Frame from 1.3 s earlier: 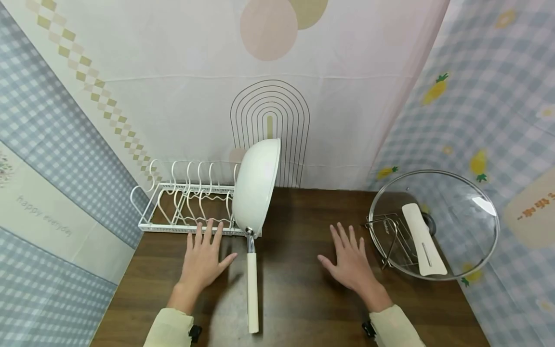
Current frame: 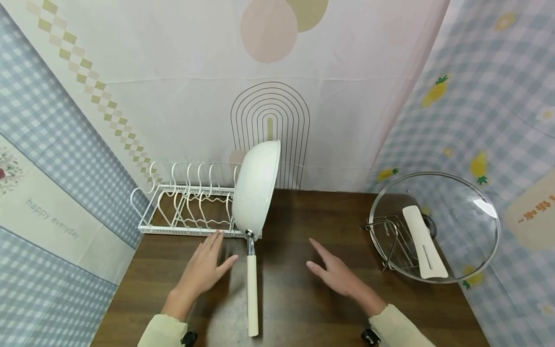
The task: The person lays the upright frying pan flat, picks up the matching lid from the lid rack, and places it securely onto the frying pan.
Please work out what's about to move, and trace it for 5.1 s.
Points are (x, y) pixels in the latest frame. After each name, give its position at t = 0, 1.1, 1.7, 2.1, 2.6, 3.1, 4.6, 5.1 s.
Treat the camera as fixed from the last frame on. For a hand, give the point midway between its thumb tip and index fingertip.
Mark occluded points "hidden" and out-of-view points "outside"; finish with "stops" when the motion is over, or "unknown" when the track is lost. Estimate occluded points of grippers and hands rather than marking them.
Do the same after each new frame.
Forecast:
left hand: (231, 243) (236, 248) (242, 248) (247, 248) (251, 248) (252, 248) (260, 248) (261, 248)
right hand: (310, 249) (297, 264) (291, 269) (286, 274) (278, 282) (272, 287) (258, 296) (253, 298)

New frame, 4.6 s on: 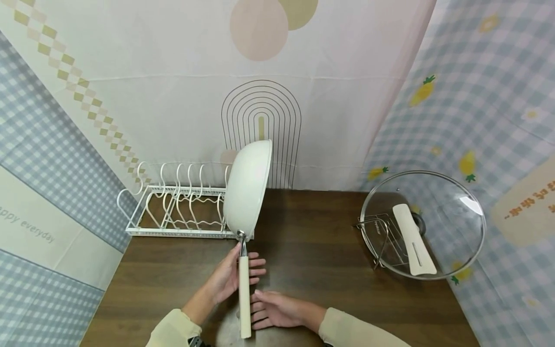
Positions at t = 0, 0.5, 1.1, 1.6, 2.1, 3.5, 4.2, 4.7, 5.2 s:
left hand: (252, 249) (253, 249) (253, 249) (254, 249) (256, 249) (255, 257) stops
right hand: (250, 297) (245, 299) (239, 302) (238, 304) (236, 305) (241, 301) (243, 301) (242, 301) (240, 305)

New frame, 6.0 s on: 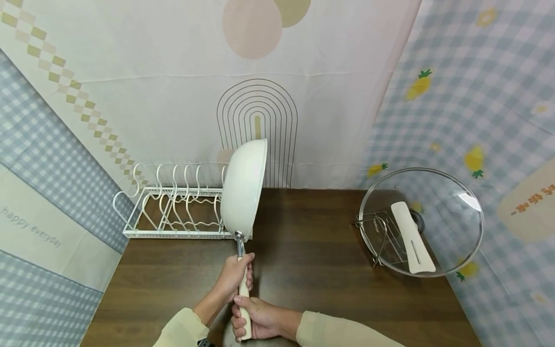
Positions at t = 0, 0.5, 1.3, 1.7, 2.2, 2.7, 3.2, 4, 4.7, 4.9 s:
cream frying pan with dark interior: (244, 190) (243, 190) (243, 190) (243, 190) (243, 188) (243, 186) (243, 180) (240, 176) (237, 167) (235, 166)
left hand: (255, 260) (255, 259) (255, 260) (255, 259) (256, 259) (257, 257) (255, 254) (255, 252) (253, 249) (252, 248)

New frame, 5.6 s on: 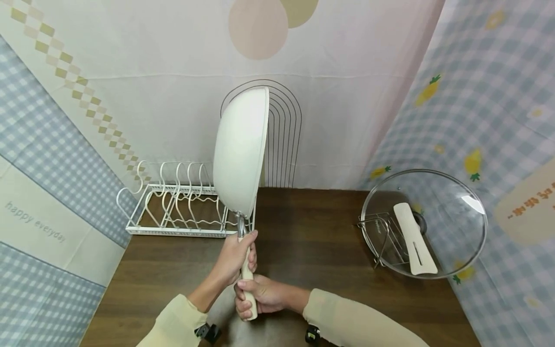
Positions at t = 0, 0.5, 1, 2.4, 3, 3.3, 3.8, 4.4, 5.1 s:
cream frying pan with dark interior: (241, 154) (246, 144) (252, 136) (285, 108) (301, 101) (302, 100) (297, 100) (295, 104) (294, 109)
left hand: (257, 241) (262, 236) (268, 231) (291, 219) (304, 220) (307, 220) (310, 221) stops
right hand: (244, 290) (247, 285) (253, 281) (273, 269) (282, 270) (285, 272) (289, 274) (292, 275) (296, 278)

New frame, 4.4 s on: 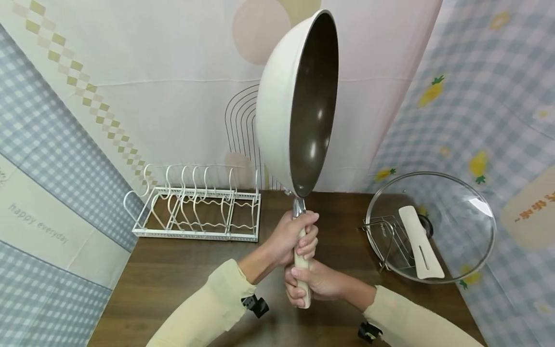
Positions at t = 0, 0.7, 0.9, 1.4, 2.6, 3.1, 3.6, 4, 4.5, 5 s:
cream frying pan with dark interior: (298, 107) (297, 112) (296, 115) (295, 121) (298, 132) (303, 138) (305, 144) (303, 149) (303, 154) (300, 157)
left hand: (315, 223) (315, 225) (314, 224) (313, 228) (310, 229) (309, 230) (309, 230) (307, 232) (305, 234) (302, 234)
right hand: (295, 277) (300, 281) (302, 279) (305, 280) (304, 285) (298, 289) (298, 292) (297, 294) (296, 293) (292, 293)

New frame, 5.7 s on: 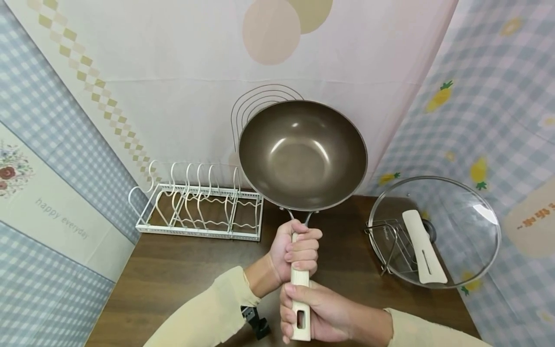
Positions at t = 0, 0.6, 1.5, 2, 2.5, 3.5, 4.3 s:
right hand: (290, 297) (291, 297) (302, 298) (313, 287) (331, 264) (366, 200) (384, 159)

